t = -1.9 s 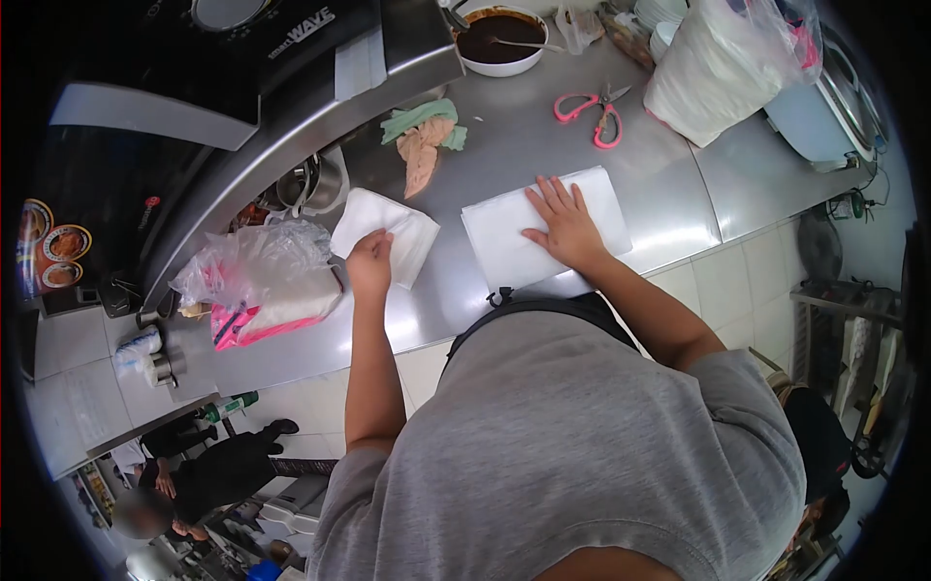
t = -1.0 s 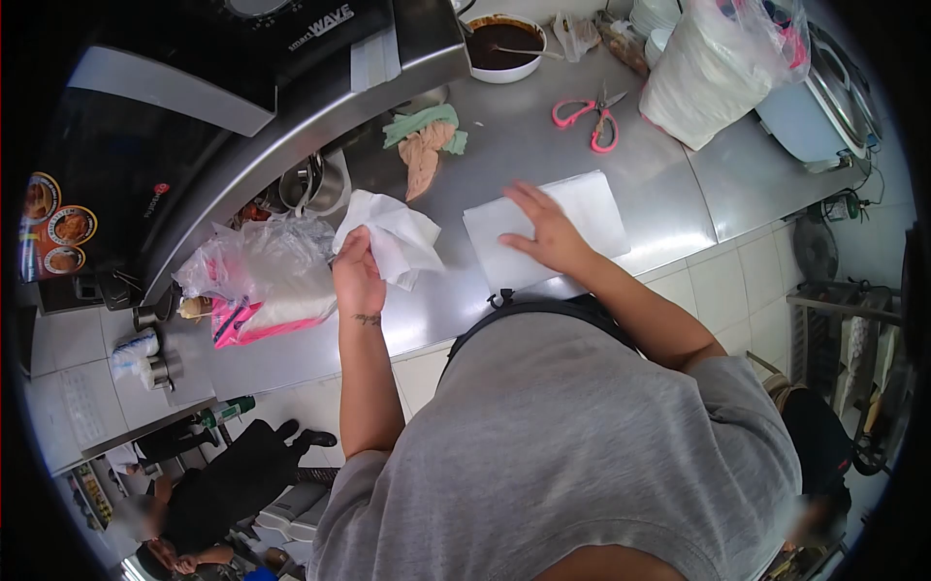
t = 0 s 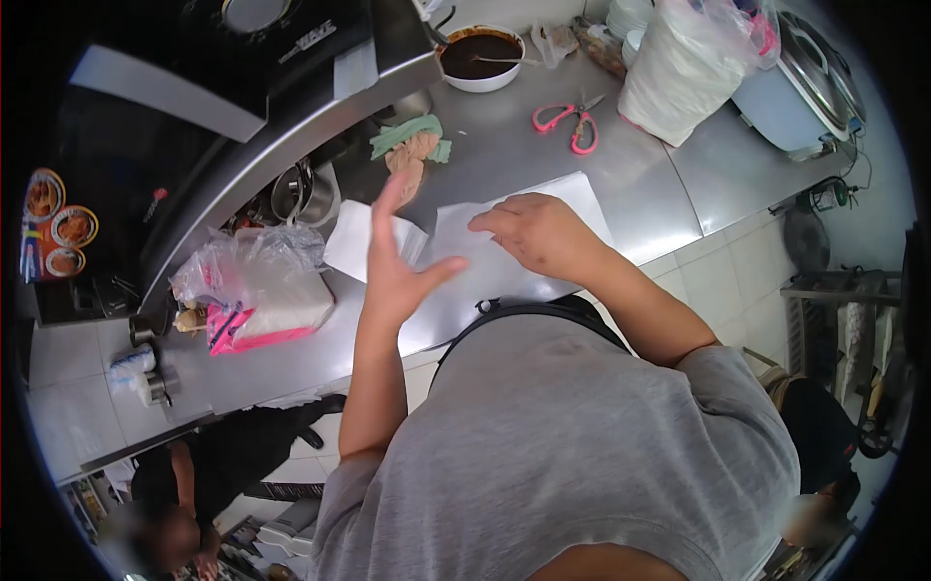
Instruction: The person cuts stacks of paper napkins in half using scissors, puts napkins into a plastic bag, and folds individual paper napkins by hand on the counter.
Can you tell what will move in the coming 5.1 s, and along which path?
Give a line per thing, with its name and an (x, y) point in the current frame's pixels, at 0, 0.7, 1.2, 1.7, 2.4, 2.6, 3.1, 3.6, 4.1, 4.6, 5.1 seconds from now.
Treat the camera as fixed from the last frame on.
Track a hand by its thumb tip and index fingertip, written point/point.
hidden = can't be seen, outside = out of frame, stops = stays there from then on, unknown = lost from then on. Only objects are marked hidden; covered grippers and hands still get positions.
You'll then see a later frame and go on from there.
pink-handled scissors: (572, 119) (572, 119) (572, 119) (572, 119) (639, 190) (650, 238) (629, 348) (593, 359) (578, 331) (575, 329) (571, 321)
stack of unfolded white napkins: (560, 206) (527, 235) (523, 234) (523, 251) (523, 251) (523, 251) (523, 251) (527, 251) stops
white paper napkin: (473, 250) (529, 238) (532, 234) hidden hidden hidden hidden hidden hidden hidden hidden
left hand: (463, 249)/(408, 176) (470, 243)/(469, 247) (468, 237)/(454, 239) (515, 242)/(491, 205) (536, 272)/(528, 228) (540, 281)/(535, 235) (555, 340)/(542, 305) (548, 307)/(546, 306) (561, 306)/(556, 311) stops
right hand: (497, 238)/(484, 224) (590, 208)/(597, 209) (593, 210)/(601, 203) (546, 183)/(559, 165) (644, 206)/(651, 194) (657, 259)/(662, 232) (613, 353)/(622, 337) (588, 377)/(584, 366) (568, 337)/(567, 336) (563, 332)/(567, 340) (560, 325)/(565, 333)

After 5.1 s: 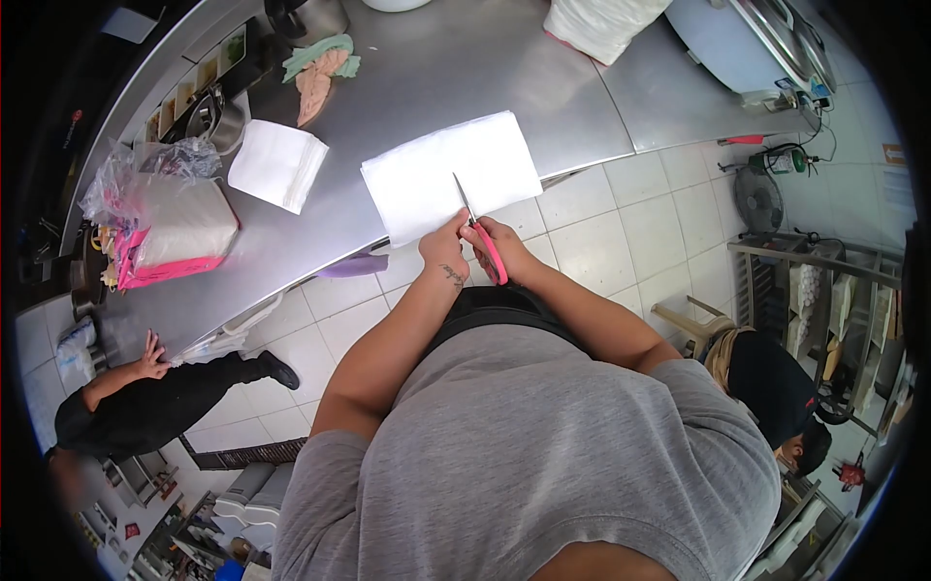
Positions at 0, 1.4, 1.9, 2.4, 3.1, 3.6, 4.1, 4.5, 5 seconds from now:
pink-handled scissors: (479, 229) (563, 271) (547, 275) (537, 285) (491, 285) (460, 323) (438, 353) (417, 350) (553, 205)
stack of unfolded white napkins: (451, 176) (466, 181) (444, 171) (444, 172) (417, 177) (394, 226) (381, 242) (378, 248) (394, 204)
left hand: (464, 209)/(460, 219) (474, 219)/(525, 145) (458, 234)/(514, 148) (443, 252)/(511, 165) (407, 280)/(462, 187) (376, 314)/(446, 239) (371, 369)/(428, 267) (359, 376)/(420, 276) (396, 158)/(433, 115)
right hand: (462, 229)/(471, 243) (546, 293)/(536, 272) (527, 308)/(509, 268) (523, 323)/(490, 231) (470, 332)/(455, 233) (449, 385)/(413, 262) (433, 428)/(386, 289) (404, 409)/(362, 293) (532, 221)/(535, 207)

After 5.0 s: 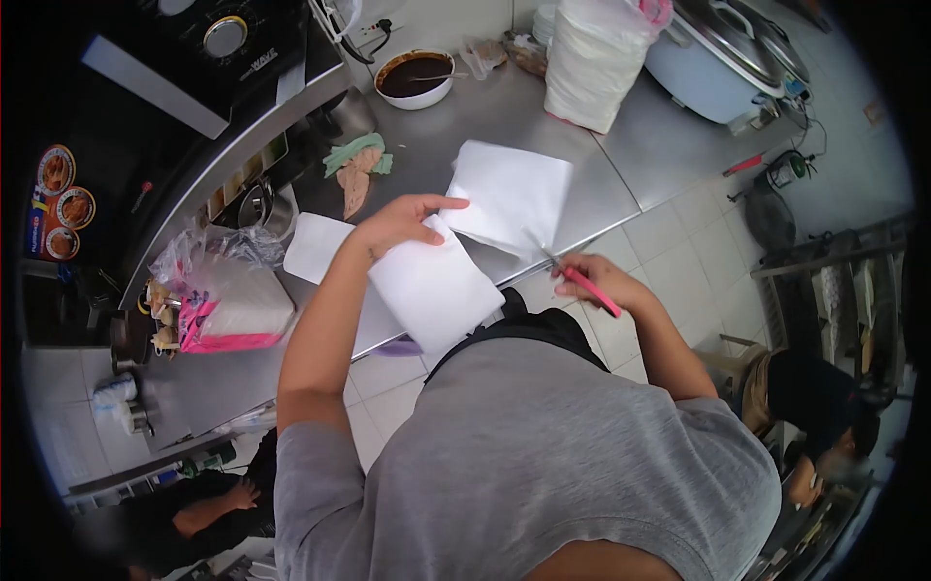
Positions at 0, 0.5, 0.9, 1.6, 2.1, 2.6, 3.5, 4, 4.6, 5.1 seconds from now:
pink-handled scissors: (572, 275) (550, 160) (561, 164) stops
stack of unfolded white napkins: (435, 288) (442, 240) (431, 253) (445, 210) (440, 189) (424, 163) (430, 168) (425, 184) (442, 181) (442, 181)
half stack of cut white napkins: (508, 196) (508, 196) (468, 180) (457, 130) hidden hidden hidden hidden hidden hidden
left hand: (439, 250)/(465, 210) (425, 237)/(410, 208) (415, 257)/(401, 253) (416, 221)/(414, 225) (416, 222)/(421, 218) (421, 208)/(412, 190) (432, 200)/(431, 192) (419, 213)/(405, 199) (412, 223)/(389, 208) (485, 222)/(467, 190)
right hand: (555, 291)/(557, 279) (554, 172)/(553, 151) (481, 208)/(465, 189) (475, 143)/(465, 121) (454, 224)/(445, 217) (463, 199)/(465, 153) (460, 203)/(457, 191) (452, 218)/(442, 181) (491, 184)/(494, 165) (571, 196)/(572, 172)

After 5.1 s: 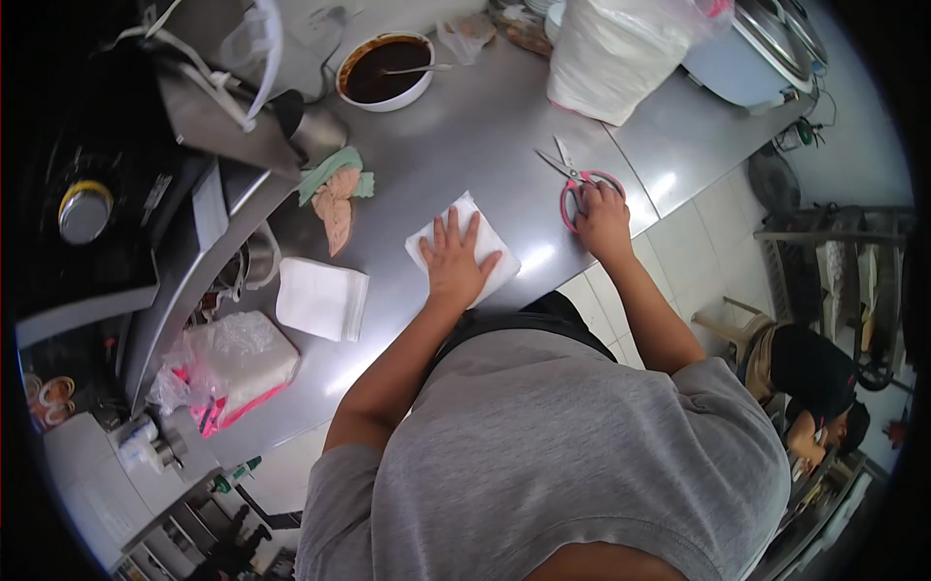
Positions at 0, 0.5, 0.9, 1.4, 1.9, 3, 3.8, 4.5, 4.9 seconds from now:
pink-handled scissors: (579, 182) (579, 182) (579, 182) (579, 182) (585, 204) (528, 253) (522, 250) (521, 220) (541, 159)
stack of unfolded white napkins: (463, 248) (490, 251) (485, 258) (482, 260) (482, 264) (512, 261) (510, 254) (510, 259) (446, 255)
left hand: (491, 251)/(467, 214) (479, 249)/(469, 221) (474, 246)/(467, 219) (469, 228)/(468, 231) (475, 224)/(474, 221) (486, 225)/(488, 230) (481, 222)/(486, 223) (478, 222)/(482, 226) (412, 231)/(411, 231)
right hand: (586, 213)/(587, 184) (499, 256)/(488, 227) (481, 207)/(477, 212) (469, 201)/(466, 203) (597, 239)/(597, 203) (523, 274)/(515, 265) (509, 272)/(514, 252) (506, 229)/(513, 236) (497, 204)/(517, 172)

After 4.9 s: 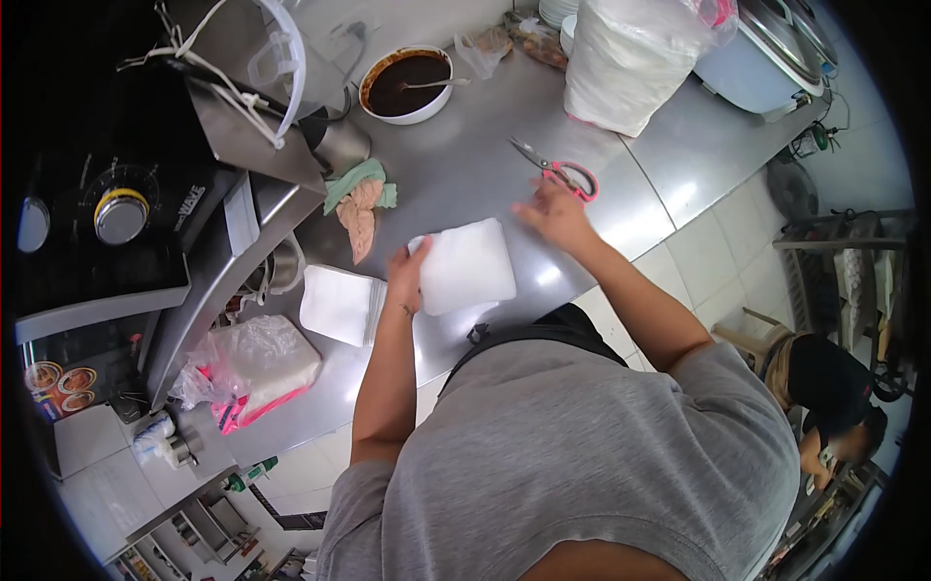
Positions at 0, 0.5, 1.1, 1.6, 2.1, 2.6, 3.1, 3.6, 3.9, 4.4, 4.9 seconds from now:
stack of unfolded white napkins: (465, 266) (495, 178) (423, 272) (503, 261) hidden outside outside hidden hidden hidden hidden
tall plastic bag of napkins: (637, 61) (637, 61) (637, 61) (637, 61) (637, 61) (649, 28) (654, 26) (634, 25) (646, 26) (620, 35) (636, 35)
left hand: (433, 241)/(433, 242) (382, 264)/(368, 244) (361, 309)/(332, 263) (492, 248)/(474, 208) unknown
right hand: (516, 216)/(535, 185) (503, 224)/(507, 202) (470, 317)/(454, 308) (573, 227)/(520, 214) unknown

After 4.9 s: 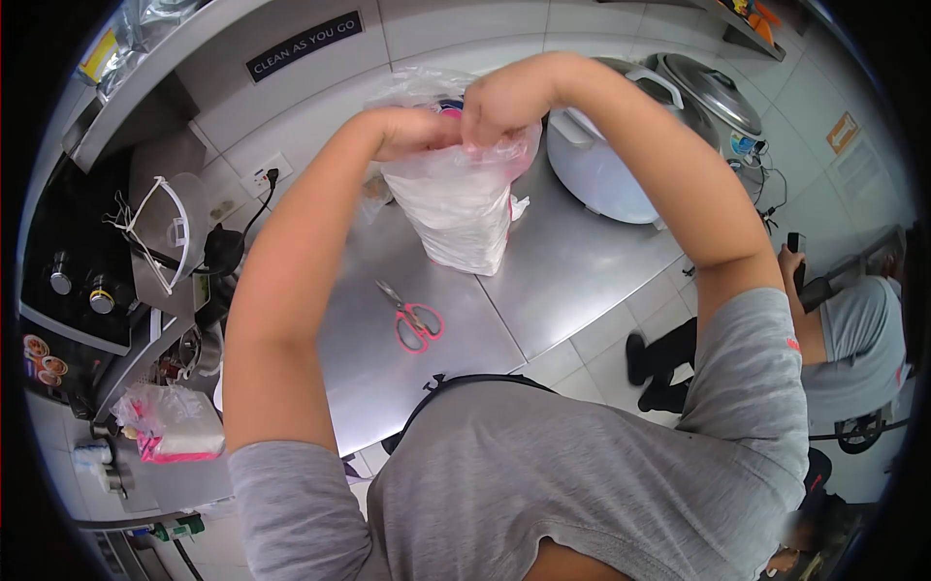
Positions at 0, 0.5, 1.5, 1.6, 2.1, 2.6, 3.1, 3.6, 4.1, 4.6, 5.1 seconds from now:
pink-handled scissors: (412, 318) (412, 318) (412, 318) (412, 318) (412, 318) (412, 318) (382, 309) (374, 290) stops
tall plastic bag of napkins: (455, 182) (471, 175) (467, 176) (464, 179) (466, 193) (475, 188) stops
white paper napkin: hidden hidden hidden hidden hidden (246, 390) (246, 390) (248, 393) (238, 400) (244, 414) (333, 384)
left hand: (473, 138)/(479, 153) (484, 149)/(479, 122) (449, 34)/(455, 41) (449, 47)/(458, 54) (310, 290)/(310, 276) (271, 410)/(247, 390) (250, 406)/(246, 400) (242, 404)/(246, 406) (217, 398)/(224, 398) (207, 405)/(209, 397) (231, 404)/(229, 397)
right hand: (489, 146)/(491, 152) (497, 84)/(491, 79) (413, 194)/(420, 163) (412, 203)/(427, 160) (441, 118)/(445, 115) (412, 311)/(414, 287) (383, 334)/(381, 303) (296, 400)/(291, 380) (255, 417)/(254, 389) (263, 437)/(256, 409) (346, 366)/(353, 356)

